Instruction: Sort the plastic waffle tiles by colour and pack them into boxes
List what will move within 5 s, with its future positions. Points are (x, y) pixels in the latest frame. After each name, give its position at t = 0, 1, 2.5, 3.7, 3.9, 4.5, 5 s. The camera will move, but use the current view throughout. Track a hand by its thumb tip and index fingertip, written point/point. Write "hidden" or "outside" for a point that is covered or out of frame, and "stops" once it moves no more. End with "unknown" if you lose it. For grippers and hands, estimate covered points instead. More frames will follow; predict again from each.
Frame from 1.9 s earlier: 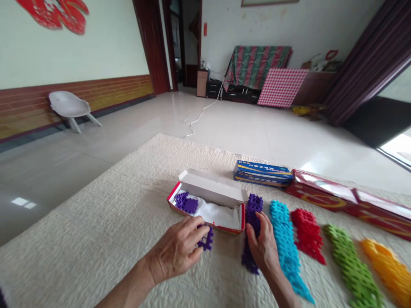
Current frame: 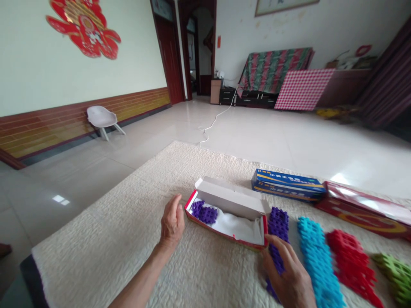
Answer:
open red cardboard box with white lining: (227, 218) (227, 217) (232, 203) (231, 197) stops
purple waffle tile: (273, 288) (273, 288) (273, 288) (273, 288) (273, 288) (273, 288) (241, 236)
left hand: (179, 207)/(182, 195) (184, 231)/(189, 219) (199, 227)/(208, 217) (202, 225)/(209, 214) stops
right hand: (265, 251)/(265, 237) (264, 245)/(263, 233) (264, 226)/(263, 221) (270, 226)/(269, 212) (286, 248)/(285, 239) (279, 296)/(281, 272) unknown

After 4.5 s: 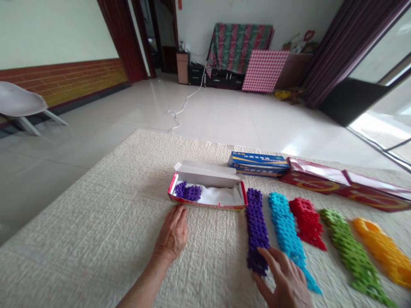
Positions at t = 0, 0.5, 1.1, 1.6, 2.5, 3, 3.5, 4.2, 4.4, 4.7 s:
purple waffle tile: (258, 263) (224, 224) (193, 188) stops

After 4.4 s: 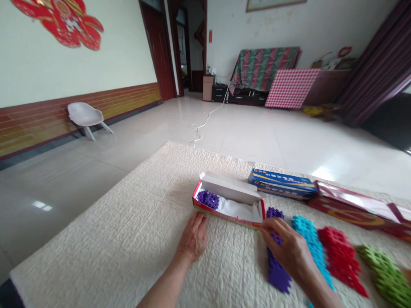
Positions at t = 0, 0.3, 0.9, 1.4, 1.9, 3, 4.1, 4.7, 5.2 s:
solid purple waffle tile: (279, 279) (279, 279) (280, 280) (280, 280) (239, 205) (229, 207) (229, 207) hidden hidden
purple lattice waffle tile: hidden hidden hidden hidden (281, 270) (281, 270) (240, 204) (229, 207) (229, 207)
right hand: (263, 229)/(262, 231) (289, 296)/(288, 290) (285, 289)/(284, 268) (285, 291)/(285, 271) (244, 214)/(242, 201) (288, 276)/(286, 260) (245, 213)/(243, 198) (274, 242)/(272, 232) (277, 275)/(278, 257)

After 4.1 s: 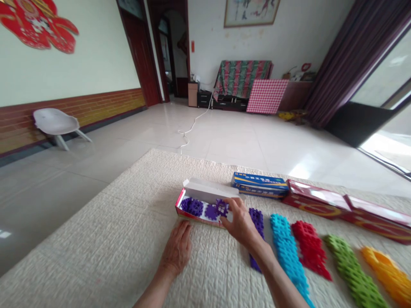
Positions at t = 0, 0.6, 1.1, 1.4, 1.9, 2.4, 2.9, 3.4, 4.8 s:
purple lattice waffle tile: (222, 208) (213, 213) stops
purple lattice waffle tile: hidden (257, 259) (257, 259) (257, 259) (260, 261) (259, 261) (230, 209) (225, 214) (227, 216)
right hand: (226, 217)/(223, 202) (252, 242)/(251, 233) (257, 274)/(257, 256) (265, 275)/(263, 254) (263, 269)/(262, 252) (264, 269)/(262, 251) (235, 217)/(232, 206) (241, 219)/(238, 210) (231, 211)/(229, 214)

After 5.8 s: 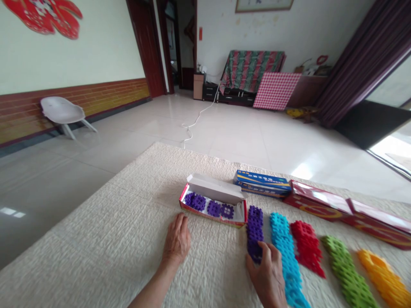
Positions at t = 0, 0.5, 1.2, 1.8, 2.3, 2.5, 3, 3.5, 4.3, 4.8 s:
purple open-frame waffle tile: (255, 252) (248, 269) (237, 209) (229, 211) stops
solid purple waffle tile: hidden (256, 248) (256, 248) (256, 248) (256, 248) (256, 248) (256, 249) (250, 244) (242, 252) (242, 252)
right hand: (253, 253)/(259, 242) (251, 280)/(246, 256) (241, 215)/(235, 202) (250, 223)/(249, 215) (266, 259)/(263, 246) (260, 256)/(258, 237) (259, 255)/(259, 240) (252, 252)/(253, 237) (240, 216)/(236, 219) (250, 260)/(248, 249)

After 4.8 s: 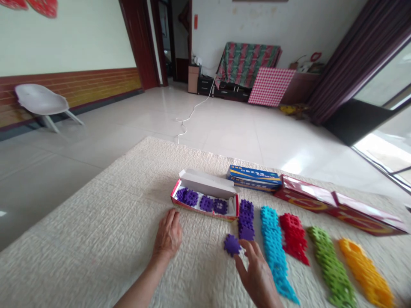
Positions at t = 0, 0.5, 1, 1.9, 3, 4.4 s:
solid purple waffle tile: (232, 245) (233, 248) (211, 201) (207, 203) stops
solid purple waffle tile: (247, 233) (247, 233) (246, 233) (246, 233) (225, 201) (221, 206)
right hand: (240, 252)/(238, 242) (237, 254)/(236, 240) (215, 206)/(212, 195) (251, 238)/(249, 227) (229, 207)/(225, 193) (247, 238)/(246, 223)

